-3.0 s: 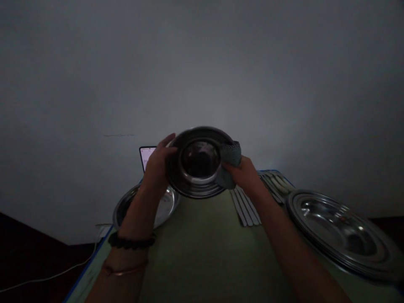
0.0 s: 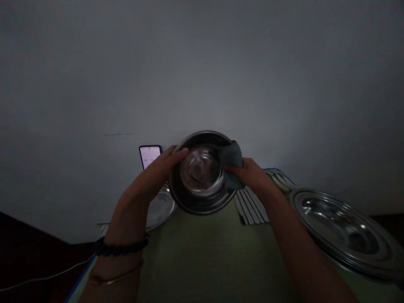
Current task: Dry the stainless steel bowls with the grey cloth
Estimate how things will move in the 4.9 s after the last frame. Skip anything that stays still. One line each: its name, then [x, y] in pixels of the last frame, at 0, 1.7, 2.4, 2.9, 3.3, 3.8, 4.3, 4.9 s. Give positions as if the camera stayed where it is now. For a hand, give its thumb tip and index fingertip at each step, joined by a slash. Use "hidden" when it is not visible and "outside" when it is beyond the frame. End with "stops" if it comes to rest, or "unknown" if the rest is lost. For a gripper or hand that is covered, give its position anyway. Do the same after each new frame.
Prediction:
small stainless steel bowl: [203, 173] [209, 157] [201, 174] [200, 146] [200, 169] [200, 147] [200, 163] [201, 186]
grey cloth: [232, 162] hidden [229, 153] [219, 163] [229, 155] [221, 161] [232, 154] [222, 153]
left hand: [188, 149]/[194, 150] [193, 143]/[191, 134] [192, 152]/[199, 144] [180, 139]/[172, 127] unknown

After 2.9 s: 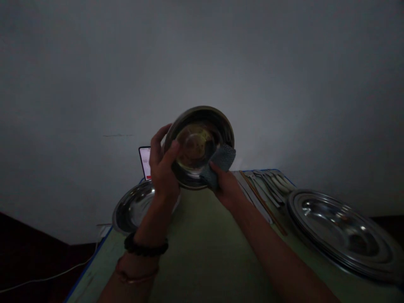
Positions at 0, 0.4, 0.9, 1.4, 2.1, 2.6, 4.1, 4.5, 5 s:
small stainless steel bowl: [199, 147] [200, 170] [200, 148] [199, 164] [200, 187] [197, 151] [205, 170] [214, 177] [219, 176]
grey cloth: [218, 164] [228, 156] [220, 162] [231, 155] [222, 154] [222, 161] [226, 158] [218, 160] [214, 166]
right hand: [211, 161]/[208, 161] [217, 165]/[221, 168] [213, 162]/[210, 166] [223, 164]/[224, 167] [219, 159]/[224, 164] [210, 166]/[210, 166] [224, 160]/[221, 156] [212, 164]/[213, 151] [202, 173]/[202, 154]

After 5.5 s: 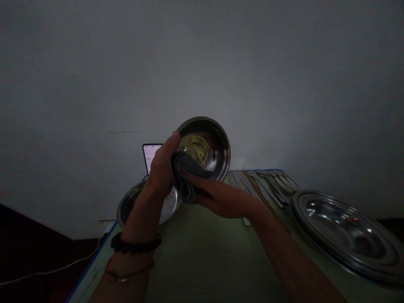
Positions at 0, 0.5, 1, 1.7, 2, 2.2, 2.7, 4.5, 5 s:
small stainless steel bowl: [201, 154] [221, 169] [204, 161] [201, 158] [219, 166] [210, 157] [201, 156] [223, 170] [189, 149]
grey cloth: [188, 174] [213, 155] [205, 168] [207, 166] [207, 155] [187, 173] [216, 163] [208, 161] [200, 173]
left hand: [174, 133]/[191, 137] [200, 140]/[213, 139] [185, 138]/[196, 138] [175, 132]/[192, 136] [194, 138]/[212, 140] [178, 131]/[197, 140] [169, 129]/[188, 140] [199, 140]/[213, 148] [156, 127]/[175, 131]
right hand: [193, 197]/[177, 173] [200, 173]/[204, 148] [201, 178]/[208, 160] [204, 178]/[207, 159] [195, 173]/[194, 146] [183, 187]/[174, 154] [212, 172]/[213, 154] [197, 179]/[189, 166] [198, 188]/[191, 182]

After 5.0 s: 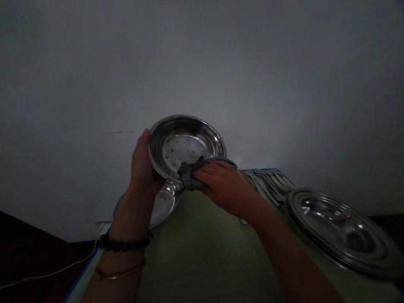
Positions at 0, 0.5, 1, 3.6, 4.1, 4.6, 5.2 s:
small stainless steel bowl: [187, 149] [200, 155] [190, 152] [181, 165] [214, 165] [212, 163] [206, 165]
grey cloth: [198, 173] [202, 174] [192, 183] [198, 178] [200, 168] [194, 167] [214, 158]
left hand: [153, 127]/[173, 132] [176, 145]/[173, 130] [164, 147]/[164, 134] [166, 143]/[174, 134] [199, 142]/[206, 135] [196, 139]/[203, 135] [193, 141]/[197, 131]
right hand: [195, 188]/[188, 182] [207, 185]/[200, 182] [189, 200]/[183, 191] [191, 193]/[185, 178] [195, 169]/[187, 145] [190, 172]/[182, 148] [209, 171]/[210, 151]

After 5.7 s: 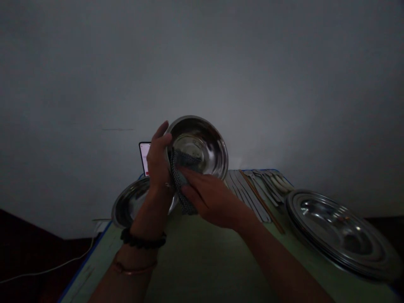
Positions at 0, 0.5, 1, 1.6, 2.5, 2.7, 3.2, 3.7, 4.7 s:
small stainless steel bowl: [197, 154] [217, 165] [209, 192] [203, 183] [206, 154] [213, 179] [206, 200] [208, 199] [195, 205]
grey cloth: [182, 174] [236, 170] [230, 177] [238, 179] [248, 160] [247, 167] [232, 189] [230, 167] [240, 163]
left hand: [168, 135]/[169, 125] [192, 140]/[192, 134] [208, 160]/[199, 174] [202, 158]/[188, 176] [167, 133]/[175, 147] [192, 148]/[190, 165] [208, 166]/[203, 181] [203, 157]/[200, 174] [208, 165]/[196, 186]
right hand: [181, 191]/[174, 171] [225, 175]/[226, 179] [222, 173]/[225, 184] [245, 161]/[228, 176] [245, 144]/[231, 151] [239, 145]/[234, 160] [218, 176]/[218, 182] [231, 148]/[224, 153] [249, 148]/[242, 156]

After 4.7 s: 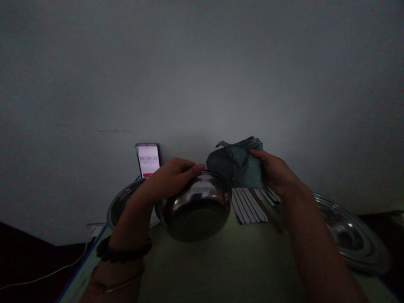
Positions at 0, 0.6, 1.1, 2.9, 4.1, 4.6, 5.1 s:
small stainless steel bowl: [194, 206] [197, 218] [205, 237] [196, 224] [209, 213] [213, 222] [205, 214]
grey cloth: [237, 164] [236, 167] [236, 169] [215, 172] [205, 159] [205, 159] [238, 162]
left hand: [206, 166]/[195, 187] [208, 164]/[204, 184] [218, 168]/[219, 174] [190, 160]/[189, 167] [205, 161]/[207, 164] [206, 165]/[210, 164] [212, 165]/[207, 166]
right hand: [247, 149]/[240, 157] [245, 150]/[240, 149] [233, 149]/[226, 154] [231, 164]/[230, 163] [214, 168]/[206, 159] [209, 168]/[212, 155] [244, 153]/[241, 150]

